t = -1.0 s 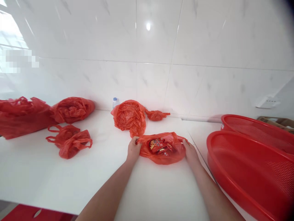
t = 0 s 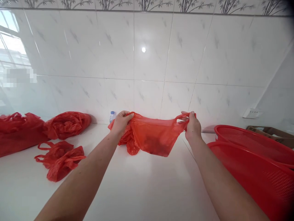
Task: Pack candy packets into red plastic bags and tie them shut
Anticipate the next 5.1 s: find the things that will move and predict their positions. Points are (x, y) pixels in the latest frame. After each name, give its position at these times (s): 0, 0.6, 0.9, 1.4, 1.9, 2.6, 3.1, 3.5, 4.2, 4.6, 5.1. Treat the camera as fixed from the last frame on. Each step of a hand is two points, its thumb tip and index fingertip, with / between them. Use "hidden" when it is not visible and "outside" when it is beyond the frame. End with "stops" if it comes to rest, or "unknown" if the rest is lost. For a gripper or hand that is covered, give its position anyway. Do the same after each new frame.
red plastic bag: (156, 135) (161, 148) (160, 148) (156, 152) (156, 155) (154, 160) (154, 160) (156, 163) stops
left hand: (135, 115)/(131, 116) (134, 139)/(132, 124) (144, 155)/(142, 139) (145, 140)/(148, 142) unknown
right hand: (193, 110)/(182, 113) (184, 139)/(189, 131) unknown

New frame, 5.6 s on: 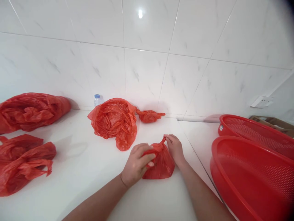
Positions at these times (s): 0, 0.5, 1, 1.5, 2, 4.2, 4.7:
red plastic bag: (159, 162) (167, 167) (118, 180) (44, 166) (43, 171) stops
red plastic bag: (125, 139) (125, 139) (125, 139) (125, 139) (125, 139) (162, 122) (141, 137)
left hand: (152, 162)/(158, 158) (165, 195)/(167, 163) (106, 193)/(108, 192) (38, 188)/(51, 165) (114, 155)/(118, 142) (130, 140)/(131, 135) (130, 138)/(133, 132)
right hand: (167, 138)/(163, 136) (167, 141)/(165, 137) (164, 143)/(163, 142) (165, 144)/(162, 142) (165, 143)/(161, 143) (164, 141)/(169, 129) (143, 162)/(142, 166)

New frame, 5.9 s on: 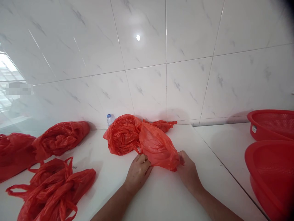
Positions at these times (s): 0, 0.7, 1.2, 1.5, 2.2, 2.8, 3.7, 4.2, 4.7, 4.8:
red plastic bag: (158, 147) (159, 158) (158, 159) (158, 159) (157, 159) (157, 159) (157, 162) (163, 176) (174, 193) (173, 196)
left hand: (151, 165)/(151, 168) (153, 170)/(152, 172) (151, 169)/(157, 164) (153, 172)/(158, 165) (153, 172)/(158, 168) (153, 172)/(157, 168) (161, 182)/(157, 160) (146, 193)/(142, 187) (144, 175)/(150, 167) (151, 178)/(154, 178)
right hand: (175, 161)/(177, 163) (182, 157)/(185, 157) (181, 156)/(182, 156) (180, 156)/(180, 155) (180, 156)/(180, 154) (179, 156)/(180, 154) (157, 205)/(153, 209) (174, 173)/(178, 168) (188, 205)/(175, 175) (185, 199)/(173, 177)

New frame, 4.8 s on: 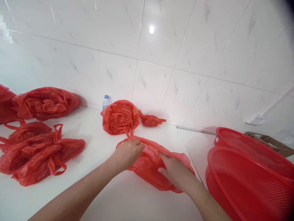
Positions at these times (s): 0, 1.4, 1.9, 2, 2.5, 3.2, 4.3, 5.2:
red plastic bag: (155, 165) (149, 166) stops
left hand: (140, 153)/(141, 154) (137, 159)/(146, 150) (131, 161)/(143, 148) (135, 161)/(143, 153) stops
right hand: (162, 170)/(156, 155) (150, 172)/(146, 152) (155, 154)/(153, 144) (154, 156)/(152, 145) (154, 160)/(151, 146) stops

